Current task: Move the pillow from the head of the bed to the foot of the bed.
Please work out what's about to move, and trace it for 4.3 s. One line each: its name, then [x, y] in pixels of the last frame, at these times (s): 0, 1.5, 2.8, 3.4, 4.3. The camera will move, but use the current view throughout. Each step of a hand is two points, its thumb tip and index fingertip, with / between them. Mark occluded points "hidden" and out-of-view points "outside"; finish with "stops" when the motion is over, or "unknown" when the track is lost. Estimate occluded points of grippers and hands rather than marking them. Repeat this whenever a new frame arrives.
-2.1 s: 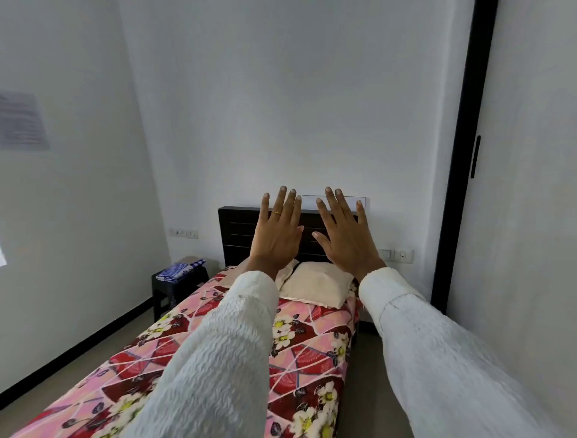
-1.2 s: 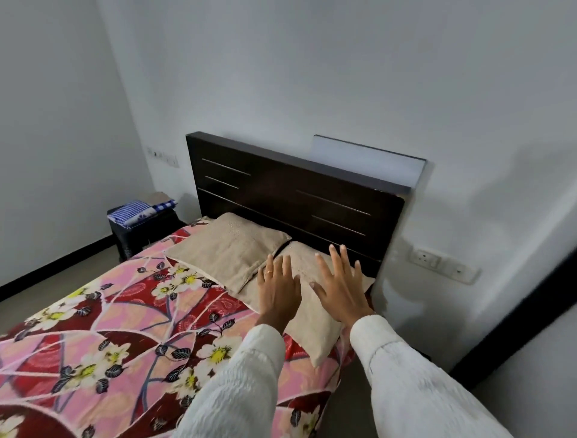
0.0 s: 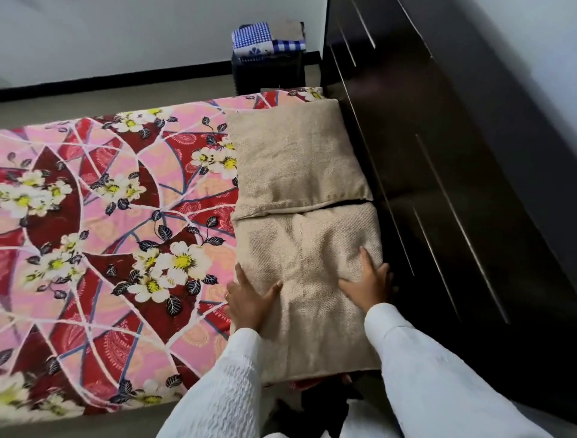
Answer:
beige pillow: [308, 289] outside outside stops
left hand: [281, 281]/[236, 264] outside outside outside [190, 221]/[199, 196]
right hand: [337, 280]/[363, 246] outside outside outside [198, 227]/[218, 204]

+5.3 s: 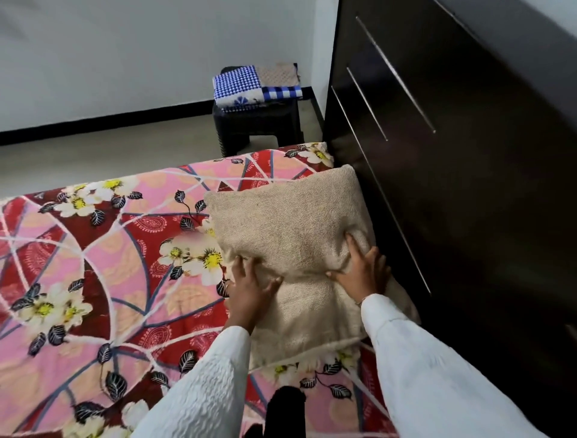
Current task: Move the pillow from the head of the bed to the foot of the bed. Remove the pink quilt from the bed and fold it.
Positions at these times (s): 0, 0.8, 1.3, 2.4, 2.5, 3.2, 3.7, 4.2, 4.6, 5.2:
beige pillow: [298, 262] [81, 356] outside outside outside outside outside hidden hidden hidden
left hand: [281, 277]/[258, 256] outside unknown
right hand: [327, 269]/[349, 232] [145, 383]/[139, 333] outside outside outside outside outside outside outside outside

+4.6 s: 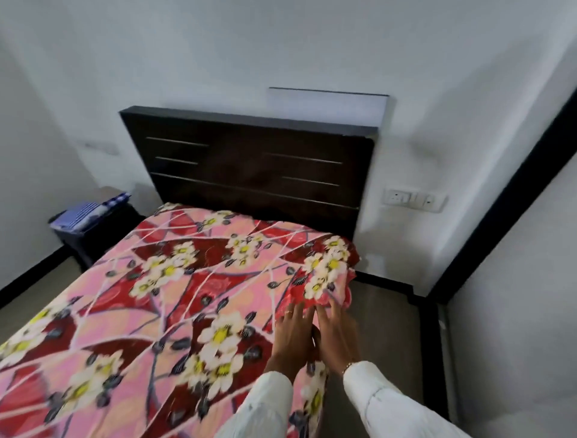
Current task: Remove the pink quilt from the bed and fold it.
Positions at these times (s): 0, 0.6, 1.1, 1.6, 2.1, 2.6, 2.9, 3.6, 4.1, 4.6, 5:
pink floral quilt: [171, 325] [171, 325] [171, 325] [231, 284] [227, 284] [230, 283] [211, 292] [174, 320] [123, 402] stops
left hand: [315, 326]/[314, 298] [329, 253]/[330, 240] [336, 237]/[329, 232] [329, 244]/[330, 239] [327, 244]/[324, 245] [321, 249]/[318, 248] [309, 262]/[304, 256] [280, 287]/[280, 279] [237, 279]/[231, 271] outside unknown
right hand: [315, 326]/[317, 305] [333, 267]/[336, 263] [335, 239]/[337, 242] [330, 241]/[326, 241] [331, 243]/[331, 244] [324, 241]/[324, 232] [313, 251]/[310, 247] [285, 274]/[281, 275] [236, 266]/[228, 267] outside unknown

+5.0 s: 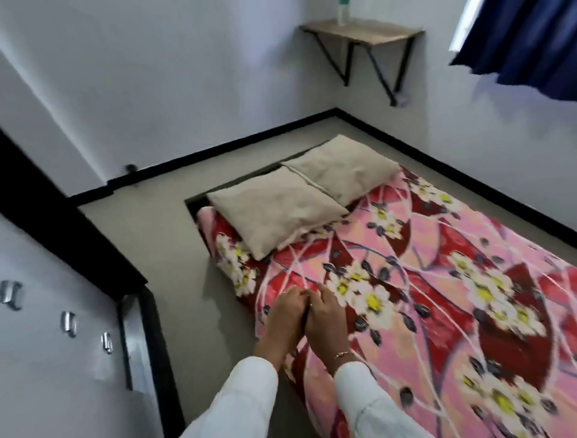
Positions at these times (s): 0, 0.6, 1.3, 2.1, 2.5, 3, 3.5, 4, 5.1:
pink floral quilt: [433, 307] [433, 307] [433, 307] [216, 224] [216, 227] [222, 226] [224, 238] [428, 196] [428, 196]
left hand: [307, 307]/[310, 306] [215, 228]/[218, 228] [190, 217]/[191, 211] [198, 208]/[204, 211] [199, 211]/[199, 210] [206, 206]/[207, 207] [217, 214]/[217, 219] [174, 167]/[175, 163] [228, 99]/[237, 95]
right hand: [312, 307]/[305, 300] [217, 229]/[215, 226] [208, 233]/[203, 220] [201, 201]/[202, 199] [200, 206]/[202, 211] [207, 208]/[208, 210] [211, 202]/[217, 201] [183, 178]/[177, 164] [234, 104]/[240, 94]

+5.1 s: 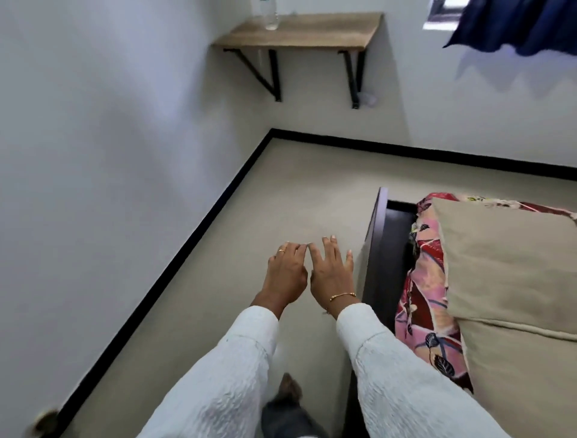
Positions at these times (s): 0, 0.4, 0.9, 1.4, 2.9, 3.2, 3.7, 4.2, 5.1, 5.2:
pink floral quilt: [428, 303] [428, 303] [428, 303] [428, 303] outside outside outside outside stops
left hand: [300, 264]/[304, 241] [341, 193]/[349, 181] [388, 173]/[401, 166] [412, 184]/[420, 181] [469, 180]/[477, 176] [454, 191]/[455, 193] [459, 195]/[466, 199] [457, 178]/[464, 179] [508, 87]/[529, 83] [519, 84]/[540, 81]
right hand: [318, 267]/[313, 239] [352, 205]/[354, 181] [385, 198]/[395, 183] [416, 216]/[424, 202] [468, 185]/[481, 175] [456, 197]/[466, 195] [465, 198]/[465, 203] [470, 183]/[489, 176] [503, 101]/[529, 91] [515, 97]/[541, 89]

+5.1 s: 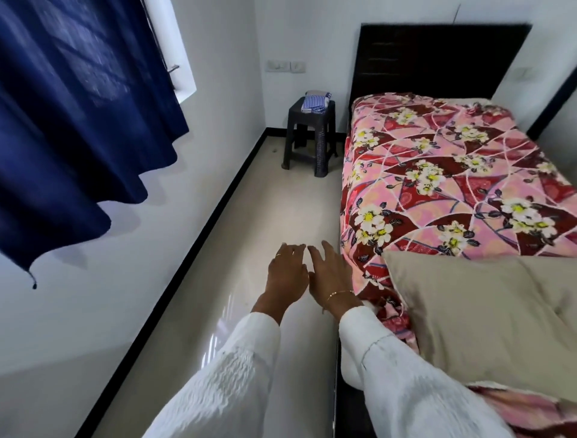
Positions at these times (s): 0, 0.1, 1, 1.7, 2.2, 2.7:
left hand: [302, 262]/[301, 239] [303, 249]/[304, 229] [339, 121]/[340, 115] [351, 86]/[354, 83] [358, 82]/[360, 82] [356, 99]/[357, 101]
right hand: [311, 271]/[311, 242] [310, 257]/[312, 231] [340, 124]/[343, 113] [354, 81]/[357, 74] [357, 92]/[359, 85] [352, 112]/[355, 107]

